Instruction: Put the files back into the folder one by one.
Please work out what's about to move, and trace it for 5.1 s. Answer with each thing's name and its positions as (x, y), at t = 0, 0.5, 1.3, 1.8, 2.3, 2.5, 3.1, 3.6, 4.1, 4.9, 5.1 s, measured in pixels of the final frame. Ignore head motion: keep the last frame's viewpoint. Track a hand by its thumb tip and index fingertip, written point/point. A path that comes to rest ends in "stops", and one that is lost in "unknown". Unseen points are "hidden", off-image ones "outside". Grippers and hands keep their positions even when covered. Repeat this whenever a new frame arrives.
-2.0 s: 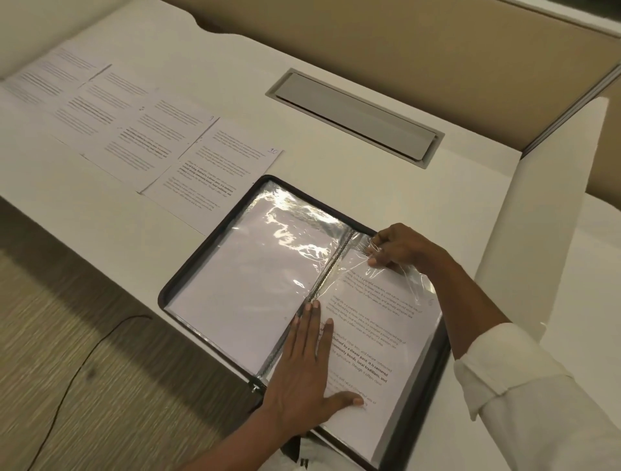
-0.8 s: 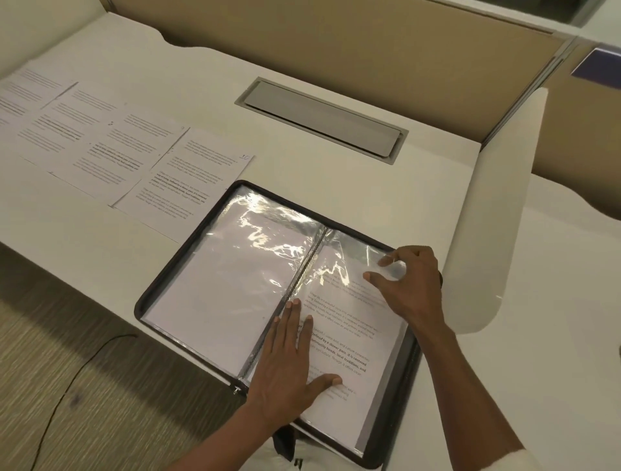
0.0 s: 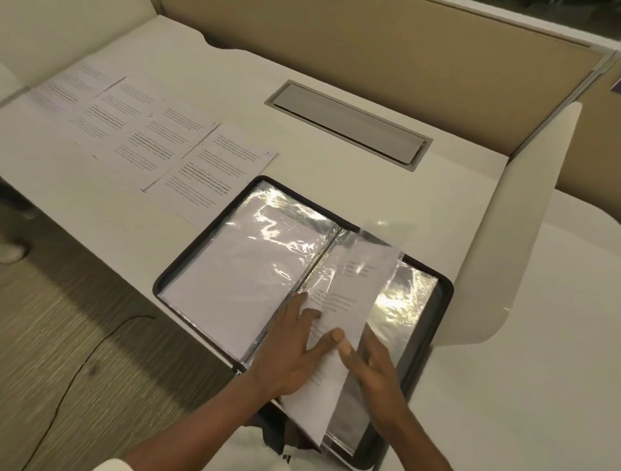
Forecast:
printed paper sheet: (335, 325) (239, 252) (221, 248) (189, 285) stops
printed paper sheet numbered 7: (70, 89) (70, 89) (70, 89) (70, 89) (70, 89) (70, 89) (70, 89) (71, 88) (79, 94) (46, 64) (44, 60)
black folder with plastic sleeves: (299, 306) (289, 289) (302, 288) (291, 302) stops
left hand: (336, 328)/(323, 309) (265, 268)/(256, 259) (201, 258)/(190, 253) (190, 228)/(173, 235) (118, 193)/(106, 198) (92, 172)/(82, 176) (31, 95)/(22, 94) (53, 91)/(30, 79) (59, 95)/(31, 78) (4, 49)/(5, 44) outside
right hand: (331, 339)/(339, 311) (256, 284)/(251, 259) (199, 303)/(215, 277) (199, 256)/(206, 251) (125, 218)/(135, 213) (98, 188)/(110, 184) (61, 105)/(71, 104) (80, 79)/(94, 73) (100, 83)/(115, 63) (70, 48)/(99, 56) (62, 48)/(82, 52)

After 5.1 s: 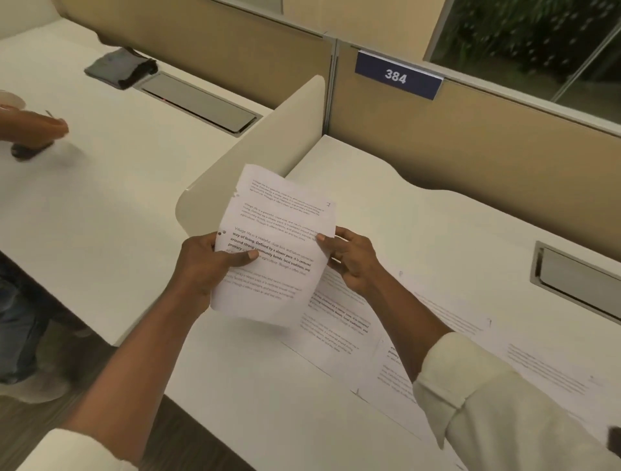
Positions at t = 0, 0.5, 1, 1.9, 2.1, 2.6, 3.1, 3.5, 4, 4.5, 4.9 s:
printed paper sheet numbered 7: (275, 248) (362, 329) (496, 439) outside outside outside outside outside outside outside outside
left hand: (258, 258)/(250, 244) (345, 308)/(333, 314) (499, 425)/(490, 421) outside outside outside outside outside outside outside outside
right hand: (316, 240)/(322, 233) (419, 324)/(423, 311) outside/(585, 463) outside outside outside outside outside outside outside outside

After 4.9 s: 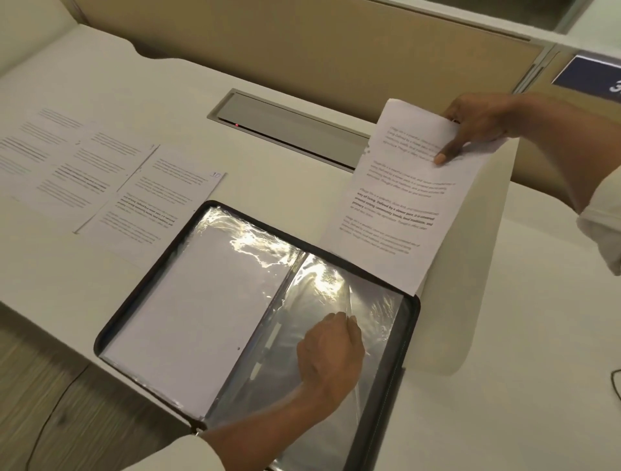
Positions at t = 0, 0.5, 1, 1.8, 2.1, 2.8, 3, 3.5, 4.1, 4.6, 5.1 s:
printed paper sheet numbered 7: (408, 194) (387, 205) (369, 214) (362, 217) (359, 220) (358, 215) (356, 215) (359, 212) (363, 215) (365, 213) (368, 212)
left hand: (351, 312)/(349, 336) (368, 313)/(353, 327) (388, 319)/(359, 338) (401, 388)/(382, 314) (408, 387)/(387, 313) (325, 216)/(309, 199) (321, 225)/(321, 209) (321, 222)/(326, 205) (320, 221)/(330, 205) (320, 214)/(332, 200) (323, 213)/(334, 199)

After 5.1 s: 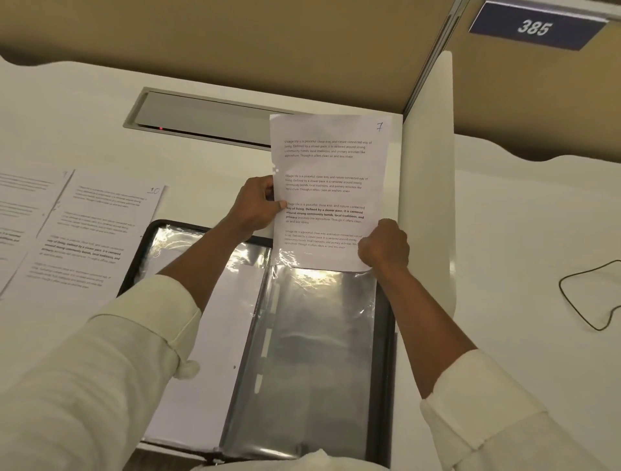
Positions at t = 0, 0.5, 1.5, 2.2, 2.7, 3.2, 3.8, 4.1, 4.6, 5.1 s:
printed paper sheet numbered 7: (328, 194) (330, 206) (321, 268) (318, 293) (322, 288) (320, 293) stops
left hand: (283, 206)/(291, 189) (284, 217)/(290, 200) (292, 217)/(278, 209) (281, 252)/(279, 232) (279, 234)/(278, 216) (299, 264)/(302, 248) (271, 242)/(280, 245) (271, 245)/(286, 249) (274, 247)/(281, 251) (276, 244)/(283, 250)
right hand: (369, 243)/(374, 237) (353, 237)/(370, 233) (363, 238)/(372, 230) (313, 223)/(320, 209) (321, 228)/(321, 208) (318, 229)/(314, 210) (316, 227)/(312, 212) (320, 226)/(314, 212) (316, 224)/(312, 213) (297, 233)/(301, 221)

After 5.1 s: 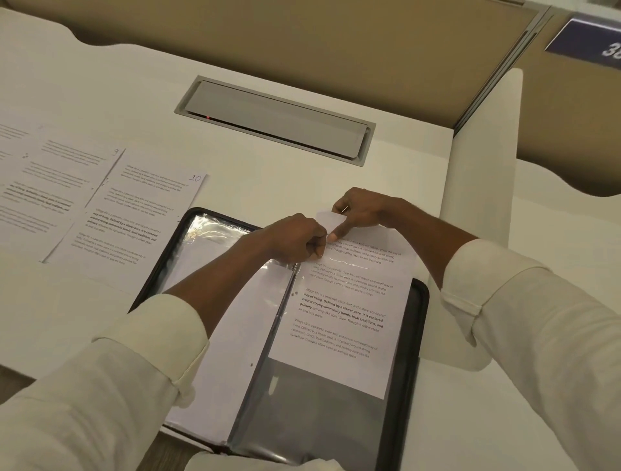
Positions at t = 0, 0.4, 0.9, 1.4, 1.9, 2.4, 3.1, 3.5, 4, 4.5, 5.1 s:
printed paper sheet numbered 7: (344, 303) (343, 310) (341, 311) (341, 314) (336, 326) (336, 325) (333, 338) (328, 353) (321, 370) (318, 380) (319, 385)
left hand: (307, 247)/(314, 254) (302, 249)/(312, 253) (299, 248)/(311, 254) (306, 252)/(314, 253) (310, 252)/(314, 251) (309, 262)/(312, 251) (300, 265)/(306, 256) (304, 270)/(308, 260) (304, 276)/(306, 265) (305, 304)/(308, 275) (314, 377)/(303, 319)
right hand: (331, 239)/(335, 227) (326, 258)/(332, 235) (330, 260)/(332, 235) (325, 258)/(330, 239) (367, 260)/(362, 249) (351, 251)/(352, 248) (332, 282)/(339, 260) (328, 278)/(336, 262) (330, 282)/(340, 276) (324, 293)/(326, 285) (324, 295)/(326, 282)

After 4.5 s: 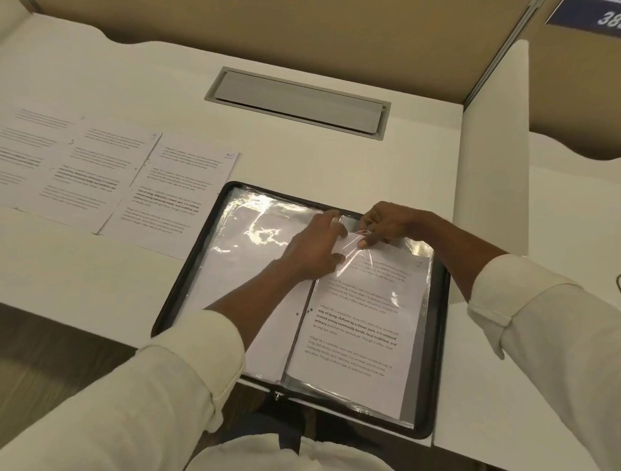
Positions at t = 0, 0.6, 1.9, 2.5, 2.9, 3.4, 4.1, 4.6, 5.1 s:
printed paper sheet numbered 7: (359, 325) (363, 326) (365, 330) (343, 326) (271, 282) (269, 291) (271, 262) stops
printed paper sheet numbered 8: (24, 155) (24, 155) (24, 155) (24, 155) (24, 155) (24, 155) (24, 155) (24, 155) (59, 168)
black folder with plastic sleeves: (309, 301) (309, 301) (310, 300) (308, 303) (315, 299) (324, 289) (337, 247) stops
left hand: (342, 259)/(342, 234) (357, 319)/(343, 271) (338, 324)/(341, 300) (345, 302)/(332, 284) (243, 271)/(235, 272) (219, 275)/(200, 277) (156, 253)/(142, 266) (13, 183)/outside outside
right hand: (359, 248)/(360, 242) (360, 249)/(359, 239) (393, 256)/(442, 227) (362, 317)/(353, 300) (255, 312)/(254, 284) (257, 336)/(260, 305) (189, 280)/(195, 267) (30, 217)/(41, 208) (5, 193)/(17, 164)

